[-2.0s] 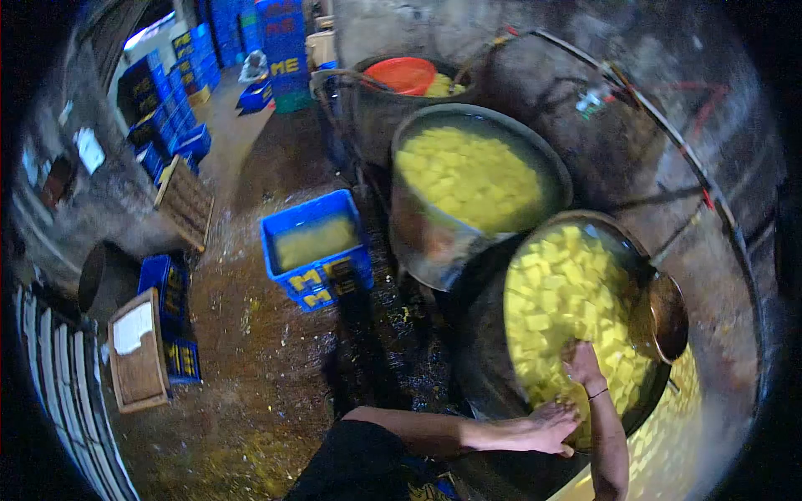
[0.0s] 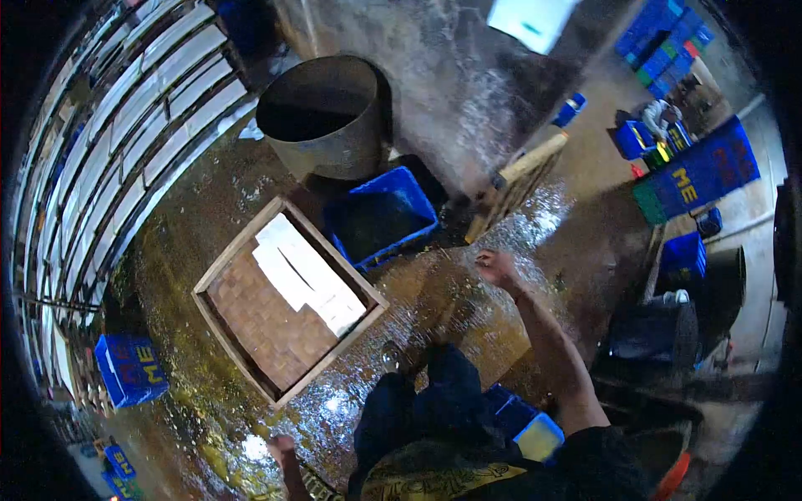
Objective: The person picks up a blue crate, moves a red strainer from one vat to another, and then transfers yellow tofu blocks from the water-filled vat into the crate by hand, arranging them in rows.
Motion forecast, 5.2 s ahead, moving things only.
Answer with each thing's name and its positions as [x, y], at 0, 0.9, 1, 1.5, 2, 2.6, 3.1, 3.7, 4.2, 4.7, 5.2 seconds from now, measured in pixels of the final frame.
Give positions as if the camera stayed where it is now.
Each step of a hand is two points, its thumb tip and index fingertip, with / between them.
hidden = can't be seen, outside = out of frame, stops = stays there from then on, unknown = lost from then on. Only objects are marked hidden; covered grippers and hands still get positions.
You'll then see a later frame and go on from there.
blue plastic crate: [380, 218] [379, 226] [379, 221] [412, 212] [406, 235] [492, 263] [615, 472] [555, 477] [555, 472] [570, 476] [563, 482]
left hand: [276, 432]/[280, 434] [378, 331]/[369, 337] [390, 274]/[376, 279] [402, 217]/[399, 222] [385, 240]/[387, 257] [441, 303]/[452, 312] [626, 469]/[629, 461] [596, 496]/[607, 487] [594, 417]/[590, 418] [604, 440]/[602, 439] [642, 410]/[642, 410]
right hand: [477, 259]/[476, 258] [428, 216]/[430, 214] [426, 213]/[428, 210] [400, 230]/[409, 219] [446, 222]/[455, 218] [523, 311]/[541, 305] [585, 495]/outside outside outside outside [694, 415]/[683, 433]

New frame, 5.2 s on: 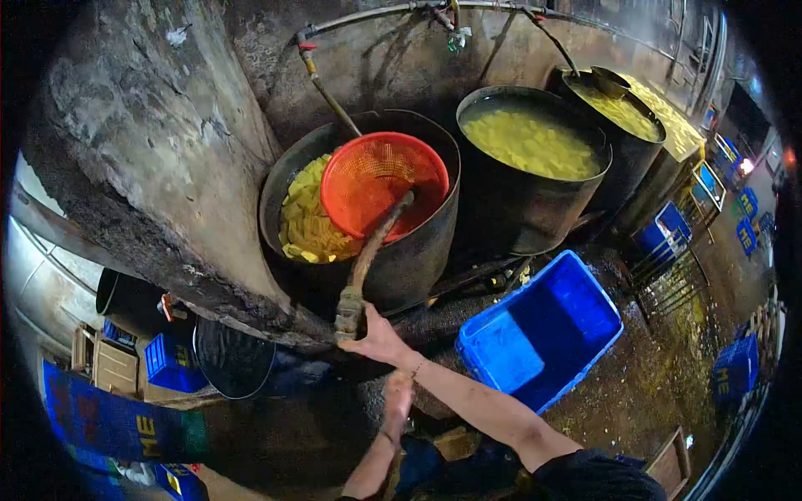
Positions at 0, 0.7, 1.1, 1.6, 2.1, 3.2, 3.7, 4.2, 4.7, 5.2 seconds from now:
red plastic strainer: [383, 185] [386, 186] [383, 181] [442, 106] [530, 127] stops
thick brown hose with wrapped joint: [362, 267] [524, 315] [469, 277] [468, 270] [465, 283] stops
greenish braided tap hose: [333, 103] [333, 103] [333, 103] [333, 103] [333, 103] [367, 63] [322, 103] stops
left hand: [410, 376]/[406, 370] [370, 234]/[381, 219] [369, 210]/[376, 198] [440, 107]/[436, 88] [407, 152]/[405, 142] [349, 47]/[343, 51] [390, 127]/[385, 130] [357, 222]/[379, 216] [365, 224]/[379, 209] [355, 183]/[364, 185]
right hand: [345, 342]/[364, 297] [508, 380]/[527, 345] [453, 294]/[466, 283] [462, 272]/[463, 272] [495, 231]/[496, 224] [432, 190]/[435, 178] [432, 195]/[436, 181] [422, 197]/[418, 184] [398, 179]/[402, 174] [375, 157]/[377, 157]

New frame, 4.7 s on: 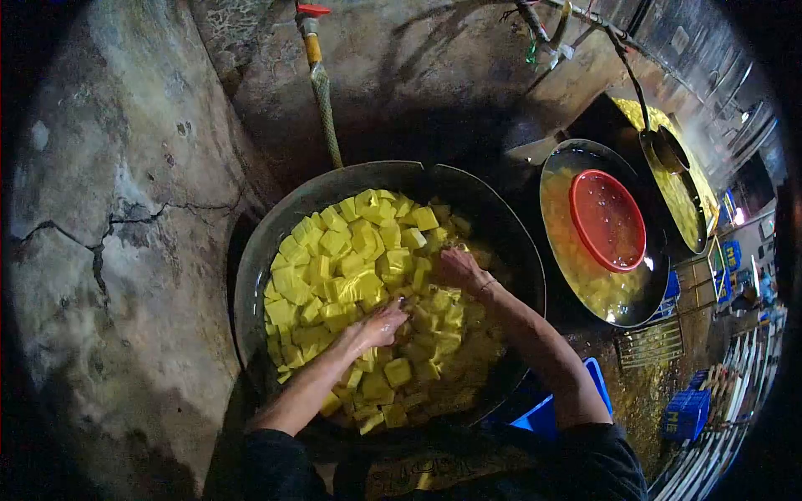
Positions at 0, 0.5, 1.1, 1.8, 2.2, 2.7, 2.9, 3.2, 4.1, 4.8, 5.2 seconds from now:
stack of yellow tofu blocks: hidden [388, 291] [356, 298] [330, 304] [405, 330] [606, 432] [555, 443] [495, 431] [488, 440] stops
left hand: [389, 339]/[406, 312] [379, 284]/[389, 282] [338, 285]/[361, 275] [312, 288]/[325, 273] [399, 290]/[419, 283] [602, 381]/[600, 388] [594, 405]/[585, 395] [581, 396]/[575, 383] [421, 374]/[422, 367] [398, 298]/[401, 280] [390, 268]/[381, 252]
right hand: [438, 274]/[441, 262] [433, 292]/[428, 274] [397, 314]/[398, 281] [386, 339]/[387, 318] [419, 332]/[425, 309] [584, 447]/[595, 397] [547, 443]/[541, 432] [488, 423]/[486, 428] [451, 344]/[444, 333] [426, 241]/[436, 227] [426, 230]/[429, 219]

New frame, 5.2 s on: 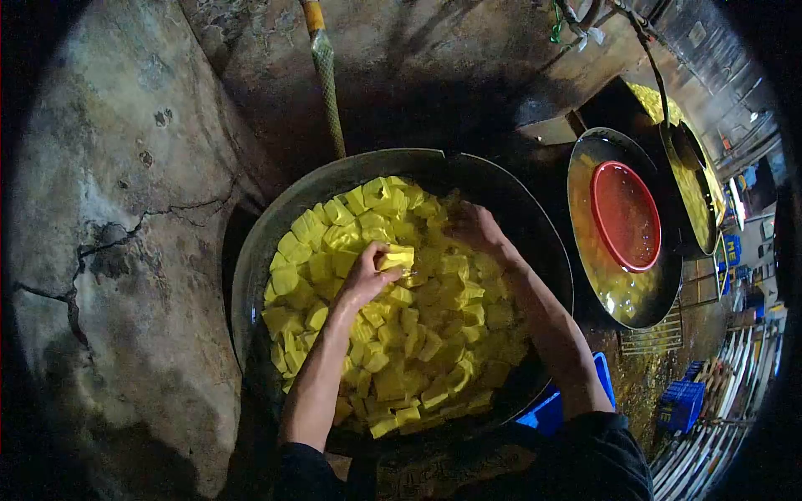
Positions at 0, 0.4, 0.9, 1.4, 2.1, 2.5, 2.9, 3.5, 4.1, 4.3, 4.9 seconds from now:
stack of yellow tofu blocks: [396, 259] [404, 277] [366, 274] [356, 279] [416, 311] [587, 400] [532, 440] [503, 449] stops
left hand: [405, 269]/[394, 250] [390, 255]/[403, 250] [340, 265]/[361, 247] [325, 274]/[343, 256] [390, 284]/[411, 270] [573, 348]/[597, 352] [584, 405]/[577, 392] [502, 359]/[494, 335] [426, 337]/[417, 318] [434, 349]/[428, 329] [364, 259]/[377, 259]
right hand: [445, 226]/[448, 212] [419, 274]/[424, 260] [453, 285]/[437, 267] [426, 275]/[441, 254] [434, 319]/[435, 303] [572, 420]/[585, 360] [536, 438]/[528, 435] [538, 418]/[545, 412] [468, 327]/[458, 306] [465, 286]/[466, 279] [426, 235]/[425, 222]

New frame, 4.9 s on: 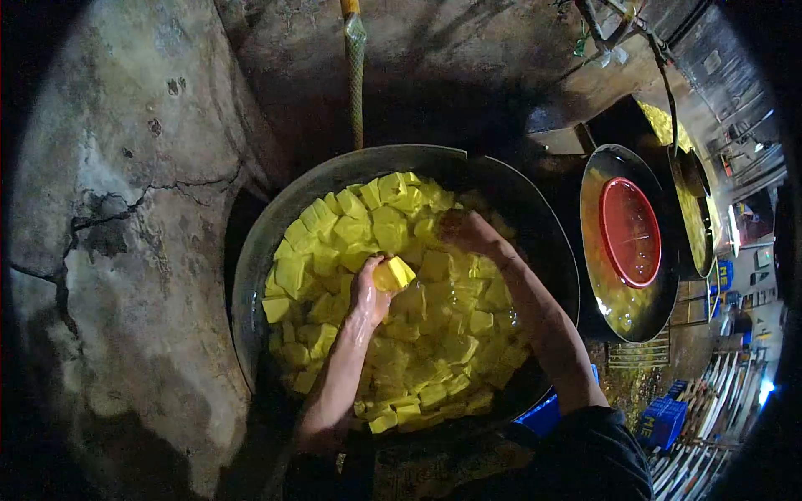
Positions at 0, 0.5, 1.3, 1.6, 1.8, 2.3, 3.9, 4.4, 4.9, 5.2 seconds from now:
stack of yellow tofu blocks: [395, 274] [415, 273] [361, 276] [392, 278] [473, 315] [591, 442] hidden hidden hidden hidden
left hand: [376, 253]/[389, 254] [396, 259]/[410, 251] [329, 271]/[347, 254] [364, 269]/[384, 260] [447, 291]/[473, 287] [615, 409]/[609, 393] [441, 331]/[437, 308] [423, 255]/[411, 243] [391, 239]/[389, 228] [407, 242]/[412, 241]
right hand: [440, 234]/[439, 220] [431, 270]/[434, 252] [419, 238]/[405, 223] [449, 308]/[439, 282] [477, 360]/[501, 295] [600, 451]/[593, 427] [476, 327]/[468, 309] [453, 201]/[459, 194] [460, 207]/[457, 197] [474, 236]/[471, 220]

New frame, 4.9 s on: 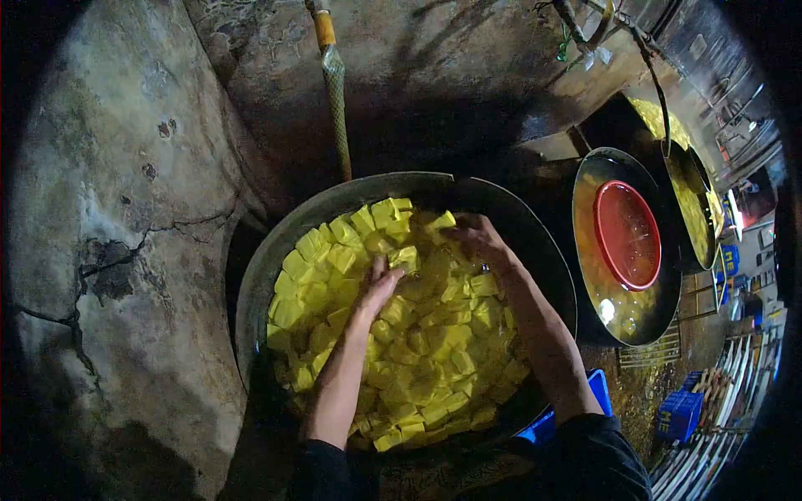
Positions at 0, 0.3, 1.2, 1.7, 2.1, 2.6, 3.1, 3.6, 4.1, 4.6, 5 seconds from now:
stack of yellow tofu blocks: [402, 259] [408, 264] [416, 289] [421, 303] [415, 296] [409, 288] [400, 297] [360, 290] [448, 321] [615, 439] [535, 449]
left hand: [388, 263]/[384, 252] [400, 267]/[406, 265] [412, 326]/[402, 294] [420, 314]/[420, 292] [416, 297]/[413, 279] [397, 270]/[410, 269] [383, 278]/[399, 265] [329, 285]/[351, 266] [408, 286]/[426, 278] [618, 393]/[619, 394] [580, 408]/[593, 382]
right hand: [450, 230]/[448, 219] [465, 257]/[462, 240] [508, 374]/[512, 358] [481, 281]/[479, 267] [435, 213]/[438, 218] [453, 264]/[450, 256] [399, 280]/[404, 266] [395, 235]/[396, 222] [469, 355]/[469, 310] [623, 456]/[619, 412] [540, 445]/[534, 445]

